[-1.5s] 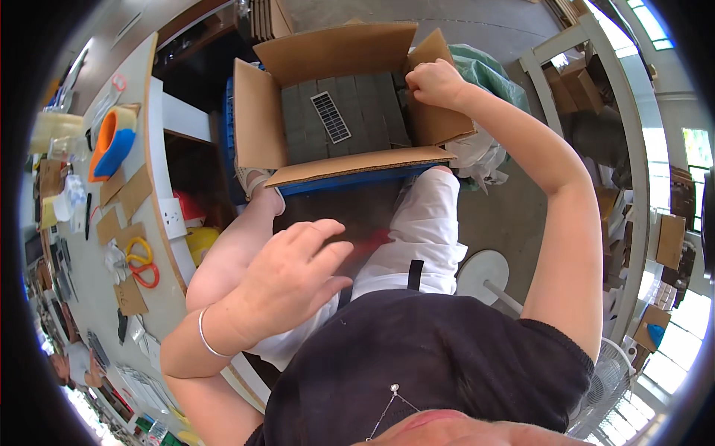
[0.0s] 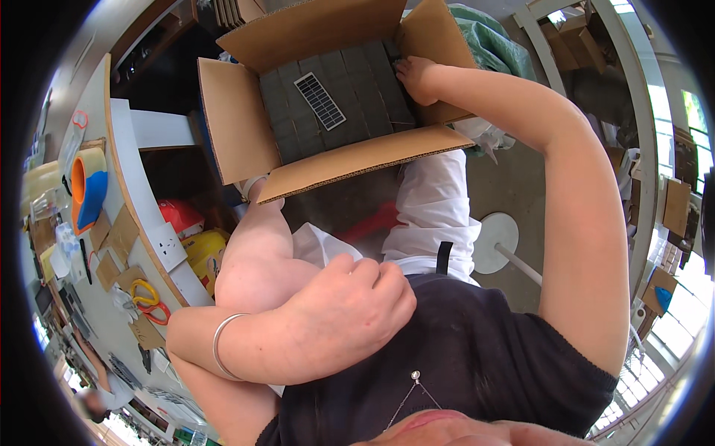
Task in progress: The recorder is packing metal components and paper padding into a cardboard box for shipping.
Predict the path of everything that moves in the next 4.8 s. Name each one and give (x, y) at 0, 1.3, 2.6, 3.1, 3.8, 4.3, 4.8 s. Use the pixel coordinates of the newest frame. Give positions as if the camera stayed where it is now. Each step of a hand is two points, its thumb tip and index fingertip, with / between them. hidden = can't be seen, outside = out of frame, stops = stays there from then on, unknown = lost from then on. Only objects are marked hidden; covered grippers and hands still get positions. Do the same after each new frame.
stack of white-backed solar panels: hidden hidden hidden (175, 384) (185, 389) (193, 385) (195, 385)
thin stack of white-backed solar panels: hidden hidden hidden (250, 404) (266, 393) (289, 380) (254, 391)
left hand: (376, 315)/(389, 288) (395, 312)/(402, 276) (423, 382)/(437, 344) (242, 404)/(227, 399) (283, 402)/(263, 403) (300, 387)/(275, 390) (258, 400)/(248, 400)
right hand: (419, 93)/(400, 73) (417, 15)/(419, 15) (417, 175)/(420, 156) (405, 172)/(402, 166) (198, 370)/(163, 358) (196, 359)/(167, 360) (197, 358)/(180, 360)

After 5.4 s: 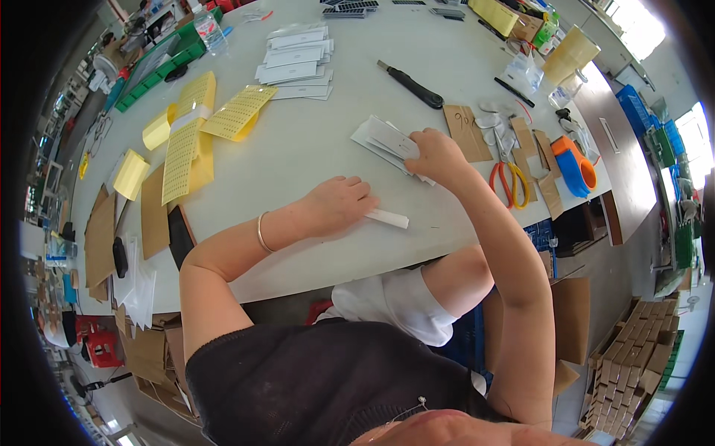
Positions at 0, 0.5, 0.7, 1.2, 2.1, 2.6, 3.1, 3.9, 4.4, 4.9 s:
stack of white-backed solar panels: (389, 145) (383, 152) (376, 143) (373, 148) (387, 183) (362, 191) (350, 208) (350, 207) (353, 215) (385, 196)
left hand: (359, 213)/(366, 206) (360, 214)/(362, 205) (358, 217)/(360, 209) (352, 222)/(356, 215) (363, 196)/(364, 172) (341, 201)/(349, 176) (333, 215)/(344, 198) (336, 214)/(345, 200) (337, 205)/(353, 185) (360, 199)/(359, 179)
right hand: (413, 163)/(414, 145) (389, 166)/(409, 129) (388, 170)/(396, 127) (396, 163)/(392, 136) (419, 149)/(399, 155) (373, 202)/(377, 190) (363, 223)/(375, 215) (367, 221)/(376, 214) (365, 220)/(374, 213) (392, 215)/(394, 198)

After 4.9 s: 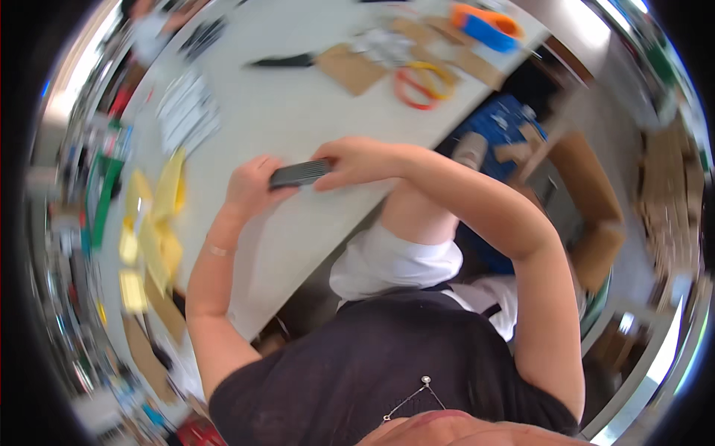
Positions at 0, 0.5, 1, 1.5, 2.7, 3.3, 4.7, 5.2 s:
stack of white-backed solar panels: (299, 174) (492, 134) (589, 248) (568, 250) hidden hidden (563, 247) (561, 245)
left hand: (292, 188)/(279, 173) (471, 149)/(463, 132) (570, 219)/(566, 210) (567, 239)/(565, 243) (561, 238)/(558, 244) (563, 233)/(562, 239) (556, 258)/(562, 244) (552, 256)/(560, 243)
right hand: (317, 186)/(319, 168) (501, 151)/(499, 131) (594, 246)/(596, 251) (581, 241)/(579, 242) (566, 241)/(573, 244) (566, 238)/(572, 237) (574, 247)/(573, 242) (571, 252)/(573, 238)

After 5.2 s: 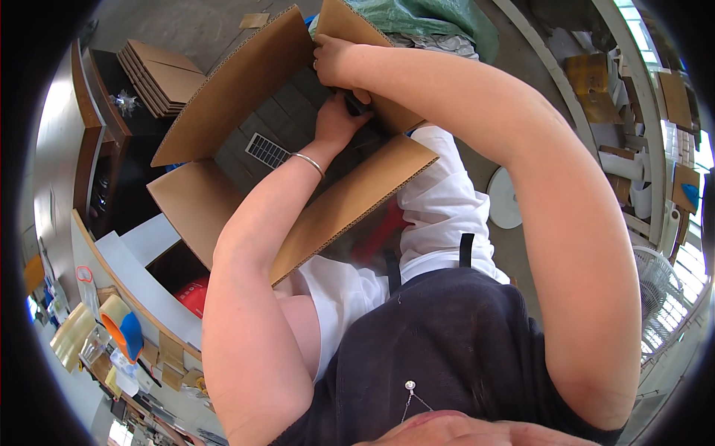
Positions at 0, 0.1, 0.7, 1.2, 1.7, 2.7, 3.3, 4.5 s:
stack of white-backed solar panels: (354, 103) (355, 106) hidden hidden hidden (344, 92) (358, 104) (368, 100)
left hand: (372, 116)/(351, 94) (372, 117)/(351, 94) (359, 110)/(354, 117) (359, 106)/(360, 117) (368, 114)/(367, 128) (369, 113)/(371, 130) (373, 117)/(375, 135) (349, 136)/(357, 159)
right hand: (366, 91)/(342, 79) (349, 87)/(338, 81) (354, 99)/(347, 90) (355, 102)/(346, 90) (360, 106)/(345, 87) (357, 93)/(357, 84) (361, 96)/(359, 90) (359, 85)/(372, 80)

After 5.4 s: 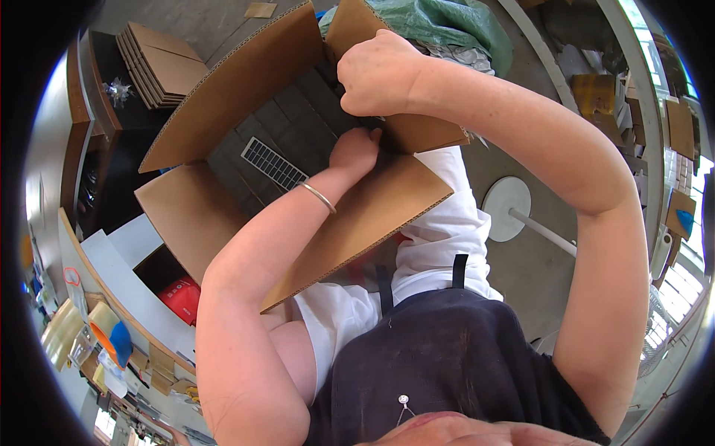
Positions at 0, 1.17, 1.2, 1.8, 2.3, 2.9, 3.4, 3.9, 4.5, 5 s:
left hand: (378, 129)/(368, 147) (365, 132)/(356, 151) (366, 131)/(357, 150) (371, 157)/(374, 127) (373, 157)/(374, 128) (375, 154)/(374, 130) (371, 155)/(376, 126) (368, 163)/(378, 126) (373, 160)/(386, 129) (378, 158)/(384, 122)
right hand: (364, 94)/(373, 94) (371, 96)/(367, 98) (370, 97)/(367, 98) (368, 96)/(366, 95) (362, 95)/(357, 96) (369, 86)/(362, 85) (367, 103)/(361, 97) (387, 114)/(376, 104) (390, 109)/(365, 91) (371, 98)/(359, 92)

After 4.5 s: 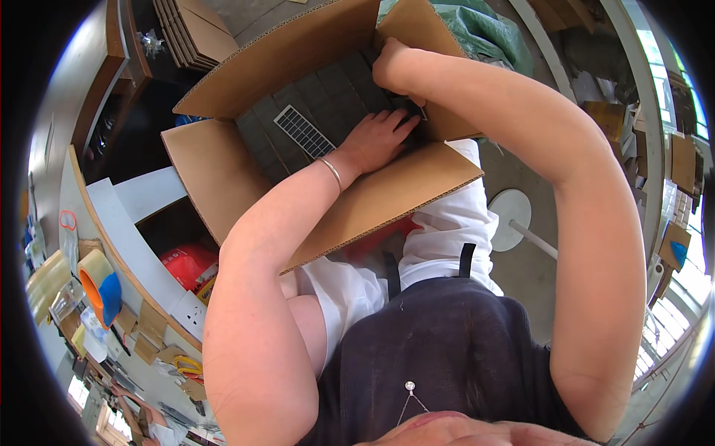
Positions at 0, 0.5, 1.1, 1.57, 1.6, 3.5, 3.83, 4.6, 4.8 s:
small solar panel with white border: (305, 133) (305, 133) (305, 133) (305, 133) (305, 133) (305, 133) (305, 133) (315, 108) (340, 115)
stack of white-backed solar panels: (413, 107) (405, 101) (398, 113) hidden hidden hidden hidden hidden hidden
left hand: (401, 145)/(418, 118) (406, 144)/(418, 111) (395, 131)/(408, 115) (410, 123)/(413, 116) (406, 125)/(408, 116) (383, 105)/(387, 80) (317, 122)/(327, 97) (296, 129)/(288, 126) (327, 126)/(318, 133)
right hand: (425, 100)/(402, 81) (409, 87)/(397, 81) (392, 90)/(395, 90) (387, 94)/(387, 90) (386, 95)/(386, 91) (379, 89)/(377, 85) (423, 141)/(422, 132) (434, 152)/(435, 149) (433, 149)/(435, 148)

